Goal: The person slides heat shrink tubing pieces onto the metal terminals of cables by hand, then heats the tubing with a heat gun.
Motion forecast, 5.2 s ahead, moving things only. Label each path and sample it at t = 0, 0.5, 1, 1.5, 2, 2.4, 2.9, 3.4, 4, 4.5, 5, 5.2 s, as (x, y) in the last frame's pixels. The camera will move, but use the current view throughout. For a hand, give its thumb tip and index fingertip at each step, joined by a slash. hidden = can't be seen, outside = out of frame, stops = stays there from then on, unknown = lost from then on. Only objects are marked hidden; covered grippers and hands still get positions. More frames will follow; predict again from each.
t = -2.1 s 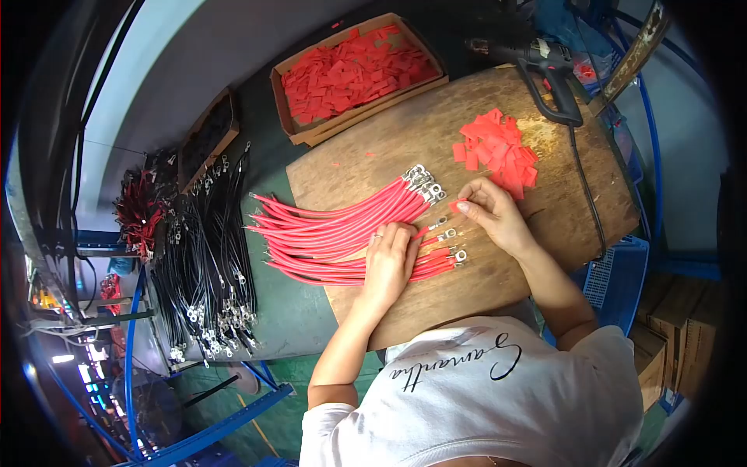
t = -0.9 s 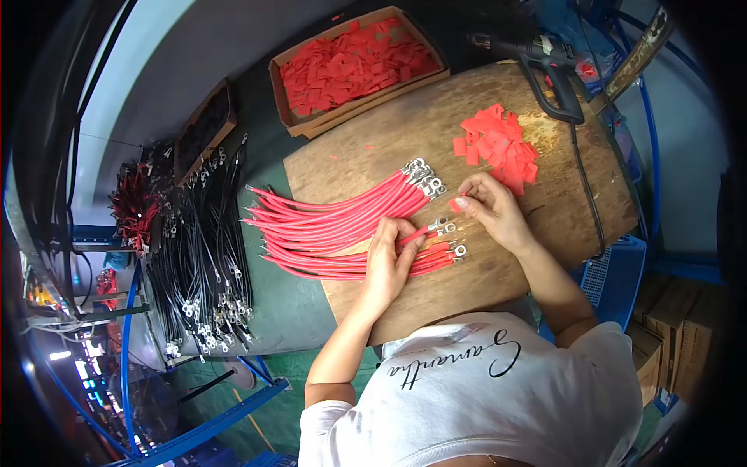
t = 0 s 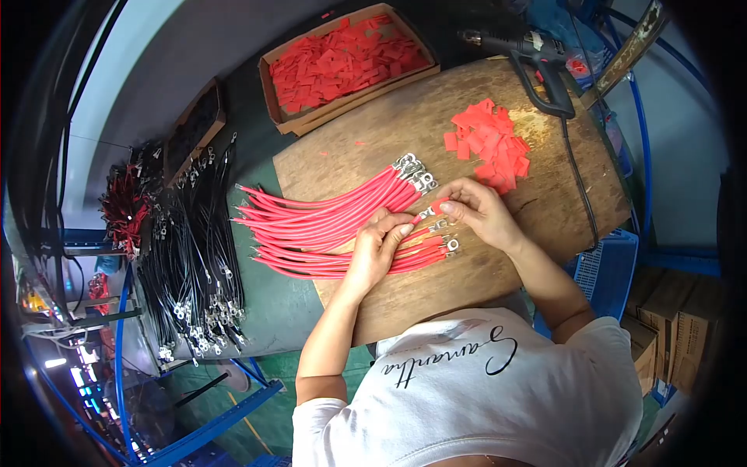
red cable with ring terminal: hidden hidden hidden hidden hidden hidden (335, 236) (336, 245) (336, 245) (335, 248) (339, 247) (345, 249)
red heat shrink tubing piece: (439, 207) (422, 223) (421, 222) (425, 231) (425, 231) (425, 231) (425, 231) hidden hidden hidden hidden hidden
red heat shrink tubing piece: hidden hidden hidden hidden (484, 171) (485, 175) (464, 188) (445, 202) (437, 207) (416, 222) (418, 223) (427, 229)
left hand: (409, 228)/(413, 220) (412, 234)/(414, 225) (411, 233)/(411, 227) (414, 251)/(412, 244) (409, 240)/(405, 231) (396, 221)/(396, 197) (399, 221)/(394, 219) (403, 228)/(403, 224) (405, 229)/(405, 225) (404, 233)/(407, 224) (408, 234)/(410, 226) (411, 242)/(412, 229)
right hand: (444, 207)/(438, 198) (427, 225)/(423, 214) (427, 229)/(419, 215) (478, 178)/(480, 168) (489, 177)/(493, 161) (487, 178)/(493, 168) (470, 189)/(464, 179) (448, 206)/(442, 198) (440, 208)/(435, 200) (430, 230)/(417, 216) (432, 230)/(421, 216) (460, 208)/(455, 194)

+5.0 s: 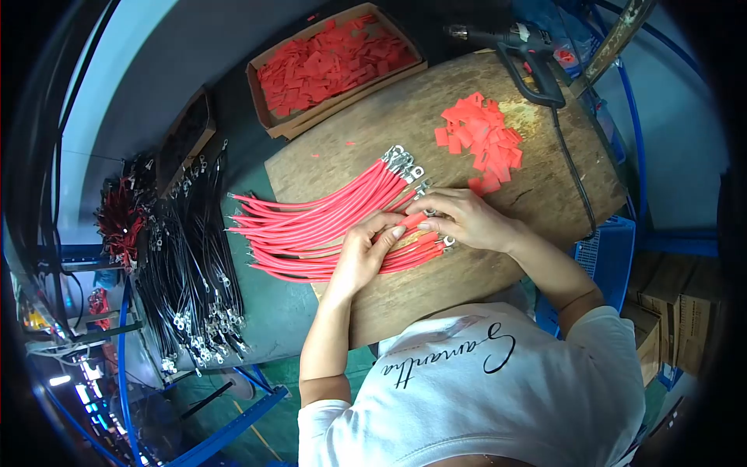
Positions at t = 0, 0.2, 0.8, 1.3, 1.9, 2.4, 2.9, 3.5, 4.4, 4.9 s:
red heat shrink tubing piece: hidden hidden (492, 179) (448, 203) (444, 194) (422, 212) (417, 216) (426, 224) hidden hidden
red heat shrink tubing piece: hidden hidden hidden hidden hidden hidden hidden (474, 188) (439, 199) (417, 220)
left hand: (404, 232)/(405, 224) (407, 240)/(407, 227) (393, 214)/(388, 209) (405, 225)/(405, 219) (404, 226)/(404, 219) (405, 227)/(405, 219) (408, 232)/(406, 225) (399, 223)/(395, 216) (401, 234)/(401, 227) (404, 235)/(402, 228)
right hand: (427, 227)/(416, 213) (455, 204)/(448, 190) (493, 189)/(494, 173) (451, 203)/(448, 197) (446, 196)/(444, 188) (425, 216)/(422, 204) (426, 225)/(415, 208) (479, 194)/(480, 178) (443, 201)/(437, 194) (426, 221)/(416, 208)

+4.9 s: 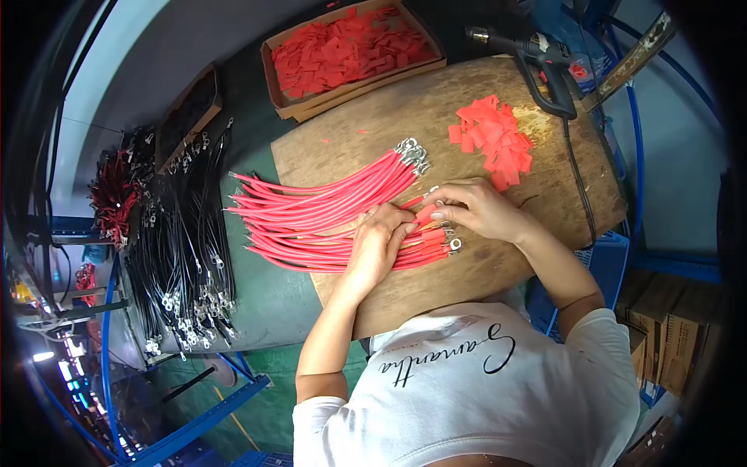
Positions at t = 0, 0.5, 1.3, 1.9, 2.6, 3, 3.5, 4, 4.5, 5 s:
red cable with ring terminal: hidden hidden hidden hidden hidden (332, 223) (340, 235) (336, 234) (335, 237) (341, 236)
red heat shrink tubing piece: hidden hidden (460, 161) (429, 200) (425, 212) (425, 212) (425, 212) (425, 212) hidden hidden
red heat shrink tubing piece: (454, 134) (454, 134) (454, 134) (454, 134) (454, 134) (456, 135) (454, 173) (445, 183) (419, 202) (422, 209)
left hand: (412, 228)/(410, 221) (411, 228)/(409, 222) (406, 212)/(400, 208) (407, 216)/(407, 210) (406, 220)/(407, 214) (394, 200)/(391, 192) (404, 213)/(397, 207) (401, 209)/(399, 204) (402, 215)/(404, 206) (410, 219)/(405, 210)
right hand: (436, 215)/(426, 202) (438, 220)/(424, 204) (465, 163)/(472, 156) (439, 200)/(433, 188) (448, 168)/(443, 154) (456, 137)/(459, 126) (455, 170)/(453, 160) (452, 182)/(447, 172) (432, 202)/(421, 189) (443, 199)/(433, 183)

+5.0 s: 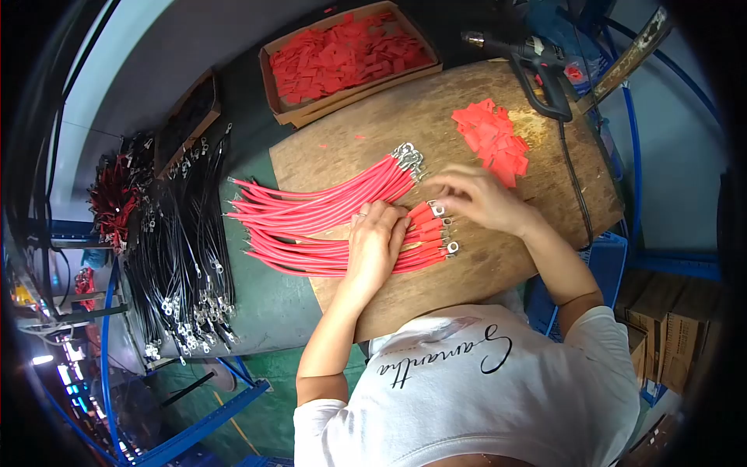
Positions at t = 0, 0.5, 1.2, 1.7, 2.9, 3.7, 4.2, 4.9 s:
red heat shrink tubing piece: hidden (492, 141) (445, 183) (434, 191) (419, 216) hidden hidden hidden
red heat shrink tubing piece: hidden hidden hidden hidden (474, 140) (441, 181) (439, 185) (421, 202)
left hand: (407, 223)/(402, 214) (397, 207)/(392, 203) (402, 215)/(399, 211) (398, 213)/(398, 211) (398, 223)/(396, 217) (403, 220)/(399, 212) stops
right hand: (440, 202)/(430, 187) (490, 143)/(495, 131) (452, 182)/(446, 173) (439, 191)/(433, 182) (474, 146)/(479, 134) (446, 181)/(436, 173) (444, 184)/(438, 178) (427, 208)/(415, 193)

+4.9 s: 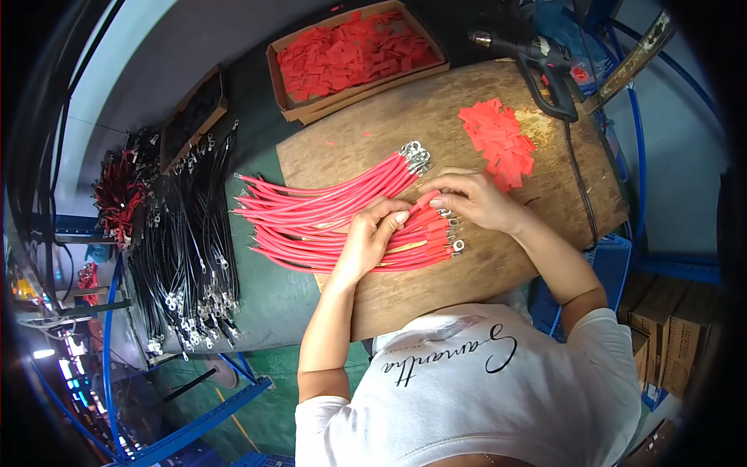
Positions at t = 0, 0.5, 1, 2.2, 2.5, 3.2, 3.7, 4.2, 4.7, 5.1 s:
red heat shrink tubing piece: (427, 200) (420, 207) (418, 209) (421, 221) hidden hidden hidden hidden hidden hidden
red heat shrink tubing piece: hidden hidden hidden (512, 161) (467, 176) (446, 193) (422, 208) (422, 211) (422, 211) hidden
red heat shrink tubing piece: hidden hidden hidden hidden hidden hidden hidden hidden (485, 163) (454, 182)
left hand: (406, 216)/(409, 210) (406, 219)/(408, 213) (409, 220)/(409, 218) (392, 201)/(388, 197) (411, 218)/(401, 209) (408, 215)/(410, 212) (411, 220)/(411, 215) (407, 222)/(405, 215) (401, 201)/(399, 194) (408, 216)/(407, 211)
right hand: (434, 205)/(422, 190) (434, 216)/(414, 200) (434, 212)/(413, 198) (510, 163)/(518, 162) (471, 180)/(472, 172) (453, 193)/(446, 186) (432, 216)/(415, 196) (481, 161)/(487, 149) (489, 161)/(495, 159) (456, 176)/(450, 168)

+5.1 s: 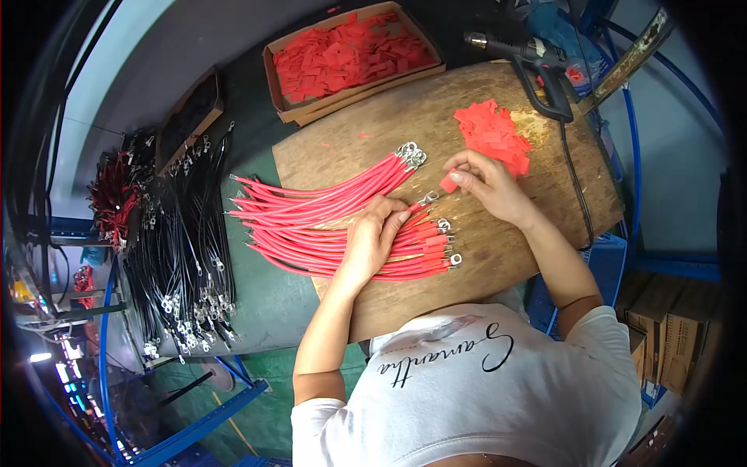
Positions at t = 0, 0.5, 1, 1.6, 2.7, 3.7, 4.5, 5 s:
red heat shrink tubing piece: (451, 182) (427, 199) (417, 207) (421, 211) (421, 211) hidden hidden hidden
red heat shrink tubing piece: hidden hidden hidden (494, 150) (442, 184) (407, 208) (420, 208) (420, 208)
left hand: (405, 216)/(404, 212) (404, 217)/(404, 213) (405, 218)/(404, 211) (400, 221)/(400, 213) (394, 212)/(393, 205) (394, 216)/(394, 212) (399, 225)/(399, 219) (385, 183)/(380, 175)
right hand: (453, 177)/(446, 168) (434, 198)/(429, 190) (428, 214)/(415, 196) (491, 154)/(495, 144) (447, 188)/(440, 176) (416, 214)/(402, 197) (471, 140)/(480, 132) (475, 137)/(481, 132)

